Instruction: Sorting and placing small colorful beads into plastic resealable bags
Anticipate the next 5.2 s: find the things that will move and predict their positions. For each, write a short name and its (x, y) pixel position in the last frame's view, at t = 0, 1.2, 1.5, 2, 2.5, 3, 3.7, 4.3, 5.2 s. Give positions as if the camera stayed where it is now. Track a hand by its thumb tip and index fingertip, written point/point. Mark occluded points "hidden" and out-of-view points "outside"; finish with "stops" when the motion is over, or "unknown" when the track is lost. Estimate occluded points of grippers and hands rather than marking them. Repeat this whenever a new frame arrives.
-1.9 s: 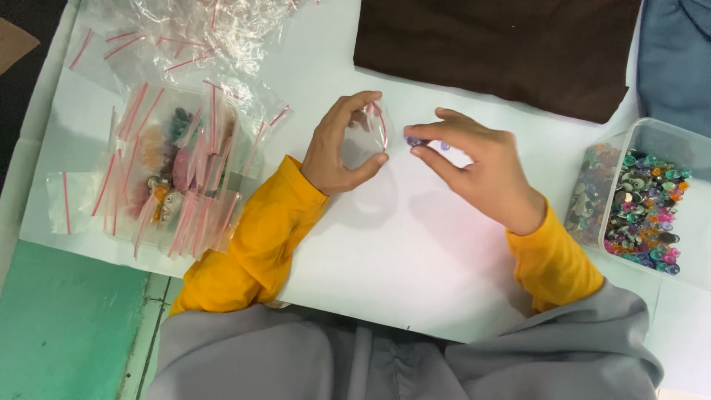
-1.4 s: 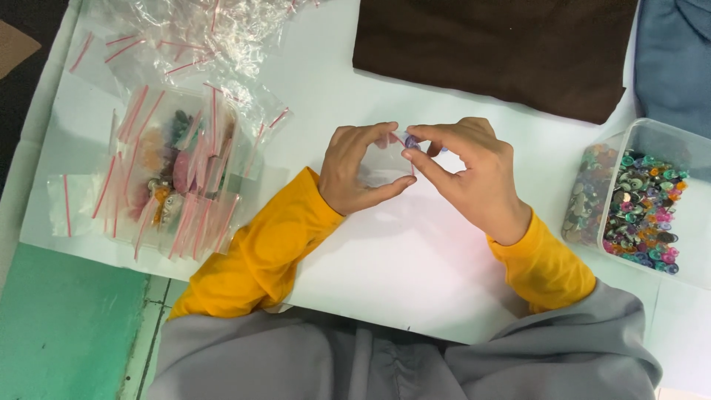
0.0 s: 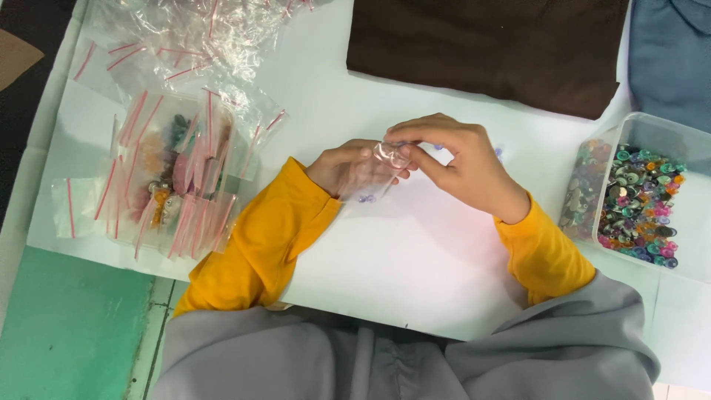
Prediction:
small clear resealable bag: (373, 174) (448, 149) (454, 158) (429, 111) (437, 157) (441, 139) (445, 155) (462, 148) (441, 158)
pinch of purple beads: (367, 198) (434, 174) (440, 179) hidden hidden hidden hidden hidden hidden
pinch of purple beads: hidden (515, 126) (490, 140) hidden hidden hidden hidden hidden hidden
left hand: (371, 152)/(404, 151) (446, 121)/(484, 132) (453, 133)/(482, 140) (411, 77)/(456, 83) (436, 138)/(468, 144) (428, 107)/(471, 116) (444, 134)/(476, 137) (454, 130)/(468, 123) (431, 128)/(431, 139)
right hand: (405, 146)/(389, 136) (517, 136)/(519, 118) (505, 138)/(493, 122) (468, 163)/(460, 158) (482, 140)/(471, 132) (489, 172)/(483, 164) (501, 132)/(486, 127) (467, 126)/(468, 120) (456, 134)/(457, 146)

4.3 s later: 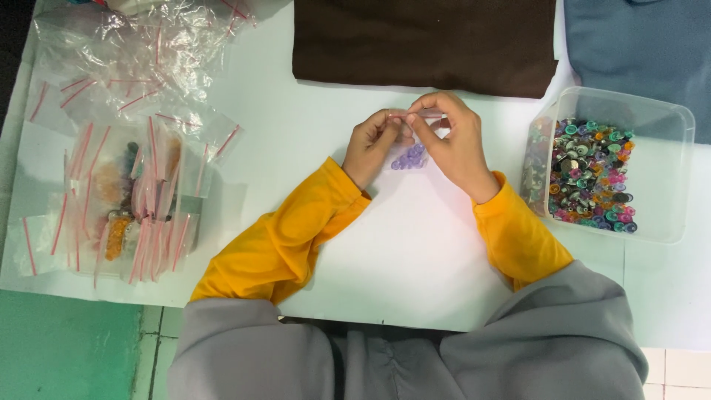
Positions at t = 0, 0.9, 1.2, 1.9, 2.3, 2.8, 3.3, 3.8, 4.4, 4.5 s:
small clear resealable bag: (411, 139) (394, 152) (392, 154) (390, 165) (391, 162) (392, 159) (387, 153) (384, 139) (391, 118) (387, 118)
left hand: (401, 123)/(414, 114) (379, 123)/(382, 134) (378, 128)/(378, 138) (391, 136)/(389, 143) (392, 137)/(390, 138) (389, 133)/(388, 140) (382, 129)/(380, 133) (376, 120)/(375, 124) (386, 134)/(383, 131) (385, 132)/(382, 129)
right hand: (410, 117)/(410, 111) (405, 126)/(409, 137) (401, 133)/(411, 144) (392, 137)/(396, 150) (396, 136)/(396, 144) (397, 136)/(396, 138) (399, 133)/(402, 142) (392, 142)/(397, 140) (398, 135)/(397, 128) (393, 139)/(395, 131)

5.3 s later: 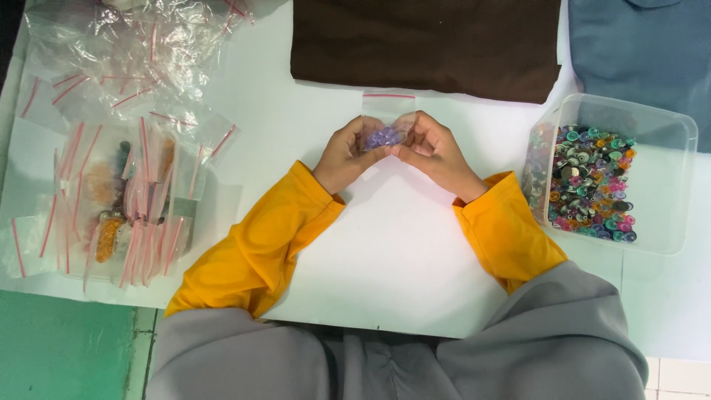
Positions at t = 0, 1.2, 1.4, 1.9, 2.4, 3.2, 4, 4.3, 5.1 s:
left hand: (389, 149)/(384, 131) (387, 144)/(382, 143) (387, 141)/(379, 145) (380, 137)/(385, 120) (381, 139)/(386, 125) (393, 149)/(385, 127) (393, 149)/(384, 136) (395, 150)/(386, 135) (396, 159)/(390, 140)
right hand: (392, 149)/(396, 133) (407, 136)/(400, 137) (402, 138)/(397, 135) (399, 139)/(397, 133) (411, 129)/(395, 119) (402, 145)/(400, 133) stops

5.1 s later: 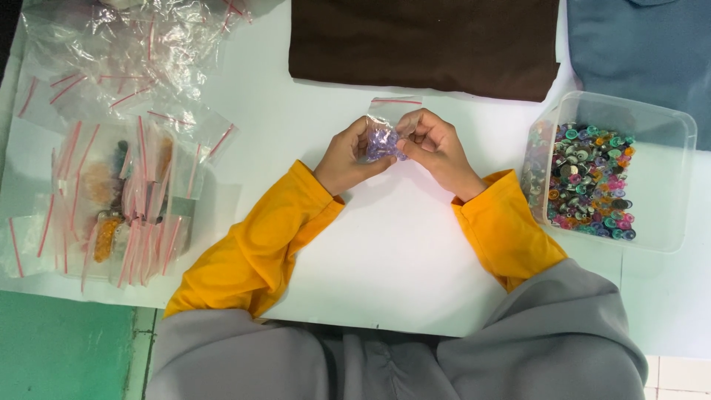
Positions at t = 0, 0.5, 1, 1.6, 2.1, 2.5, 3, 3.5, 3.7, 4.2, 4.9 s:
small clear resealable bag: (390, 127) (391, 128) (395, 127) (402, 131) (399, 126) (397, 122) (399, 125) (407, 128) (409, 132) (410, 131) (401, 125)

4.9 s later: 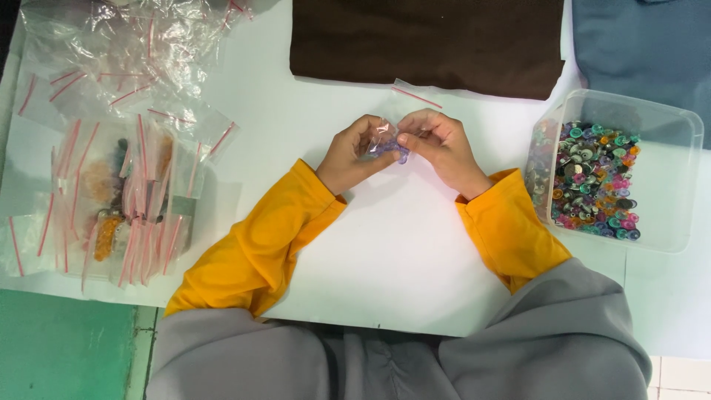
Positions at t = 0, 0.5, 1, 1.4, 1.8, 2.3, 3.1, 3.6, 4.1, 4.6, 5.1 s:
left hand: (398, 154)/(391, 132) (392, 149)/(387, 141) (391, 146)/(387, 136) (389, 147)/(385, 137) (395, 148)/(387, 139) (396, 149)/(386, 146) (392, 140)/(386, 138) (389, 141)/(387, 138) (388, 144)/(388, 137) (388, 137)/(388, 135) (384, 132)/(387, 131)
right hand: (399, 137)/(399, 126) (405, 136)/(403, 128) (401, 135)/(398, 129) (402, 137)/(404, 127) (409, 130)/(408, 116) (405, 131)/(401, 127) (407, 132)/(400, 128) (416, 124)/(404, 128) (432, 116)/(405, 125) (417, 129)/(406, 125) (412, 133)/(401, 133)

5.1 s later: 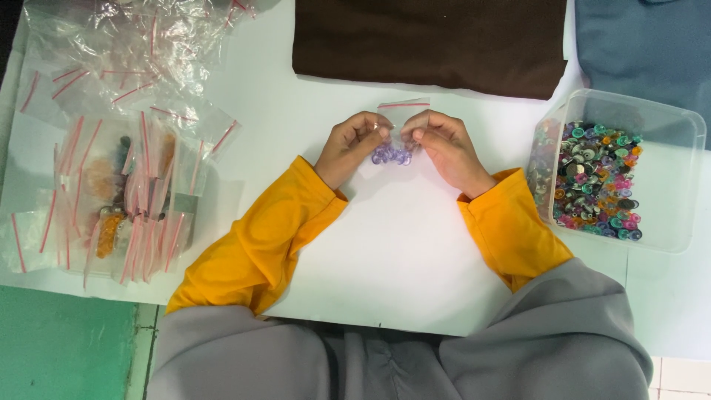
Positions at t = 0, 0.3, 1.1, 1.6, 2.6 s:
small clear resealable bag: (398, 132) (397, 155) (390, 153) (392, 156) (399, 145)
left hand: (386, 131)/(389, 130) (388, 155)/(397, 143) (379, 124)/(374, 131) (387, 132)/(382, 134) (391, 135)/(394, 127)

